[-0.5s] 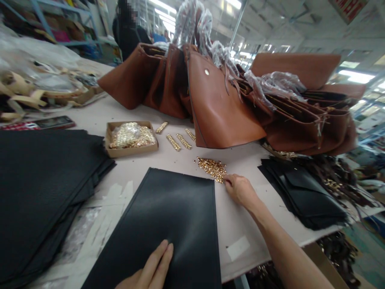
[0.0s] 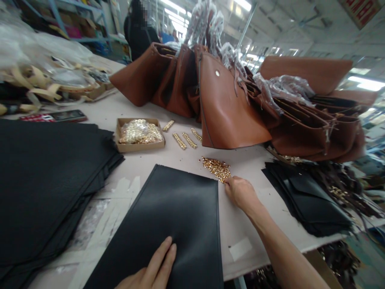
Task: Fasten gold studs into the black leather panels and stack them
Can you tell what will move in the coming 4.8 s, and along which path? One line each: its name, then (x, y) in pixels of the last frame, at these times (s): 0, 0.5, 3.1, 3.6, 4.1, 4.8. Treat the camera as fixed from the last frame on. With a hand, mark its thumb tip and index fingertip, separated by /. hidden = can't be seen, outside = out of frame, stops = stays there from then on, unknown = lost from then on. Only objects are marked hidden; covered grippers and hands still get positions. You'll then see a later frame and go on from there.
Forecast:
black leather panel: hidden hidden (268, 201) (325, 206) stops
gold stud: hidden hidden (256, 200) (311, 189) stops
right hand: (228, 184)/(227, 186) (235, 187)/(231, 186) (309, 200)/(306, 181) unknown

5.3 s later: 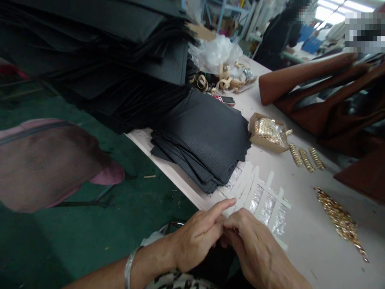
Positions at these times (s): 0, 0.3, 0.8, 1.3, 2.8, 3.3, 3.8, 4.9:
black leather panel: (211, 136) (211, 136) (203, 145) (221, 206) (296, 245) (263, 224) hidden (277, 228)
gold stud: hidden hidden hidden (240, 205) hidden hidden hidden (280, 243)
handful of gold studs: (207, 222) (188, 212) hidden hidden hidden hidden hidden hidden
left hand: (223, 222)/(234, 202) (199, 194)/(208, 191) (183, 180)/(187, 179) (215, 217)/(213, 217) (263, 247)/(316, 236) (256, 252)/(279, 242) unknown
right hand: (234, 233)/(223, 237) (227, 178)/(222, 176) (220, 146)/(212, 147) (243, 205)/(240, 205) unknown

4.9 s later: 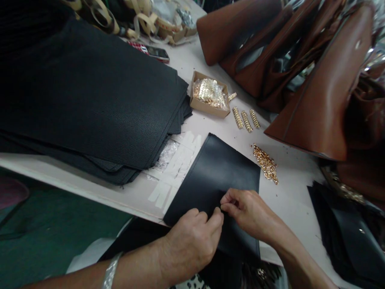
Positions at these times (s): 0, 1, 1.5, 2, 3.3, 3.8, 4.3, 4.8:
black leather panel: (218, 197) (211, 184) (375, 231) (355, 242) stops
black leather panel: (99, 96) (99, 96) (99, 96) (99, 96) (99, 96) (99, 96) (118, 157) (170, 219)
gold stud: (221, 209) (208, 200) hidden hidden hidden hidden hidden hidden
handful of gold studs: hidden hidden hidden (226, 243) hidden (24, 221) hidden hidden
right hand: (226, 205)/(223, 210) (273, 211)/(269, 186) outside unknown

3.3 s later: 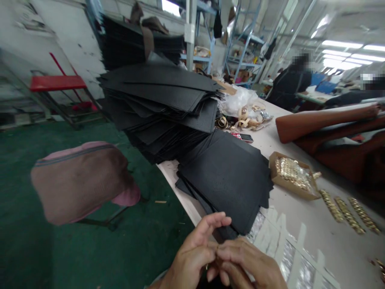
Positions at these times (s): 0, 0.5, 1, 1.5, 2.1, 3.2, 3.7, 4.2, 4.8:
black leather panel: (229, 178) (229, 178) (227, 209) outside outside outside hidden hidden outside
left hand: (217, 259)/(226, 221) (204, 221)/(209, 207) (208, 219)/(209, 221) outside/(256, 283) outside outside unknown
right hand: (226, 264)/(216, 267) (239, 204)/(236, 203) (249, 216)/(233, 210) outside outside unknown

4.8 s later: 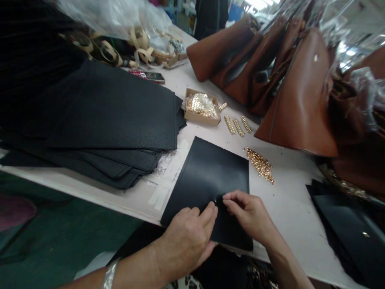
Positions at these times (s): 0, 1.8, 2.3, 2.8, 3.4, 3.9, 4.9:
black leather panel: (212, 191) (270, 210) (311, 216) (354, 222) stops
black leather panel: (114, 108) (114, 108) (114, 108) (114, 108) (114, 108) (114, 108) (124, 117)
gold stud: (215, 201) (236, 203) hidden hidden hidden hidden hidden
handful of gold studs: hidden hidden hidden (216, 243) (174, 240) hidden hidden
right hand: (228, 199)/(225, 200) (311, 218)/(304, 194) unknown

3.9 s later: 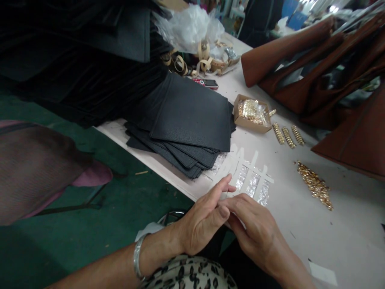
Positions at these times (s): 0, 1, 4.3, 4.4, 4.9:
black leather panel: (192, 114) (189, 116) hidden (250, 197) (255, 195)
left hand: (225, 208)/(228, 177) (182, 170)/(191, 168) unknown
right hand: (230, 213)/(218, 211) (213, 124)/(204, 123) (296, 160)/(290, 159) (296, 162)/(289, 160) (273, 206)/(267, 205)

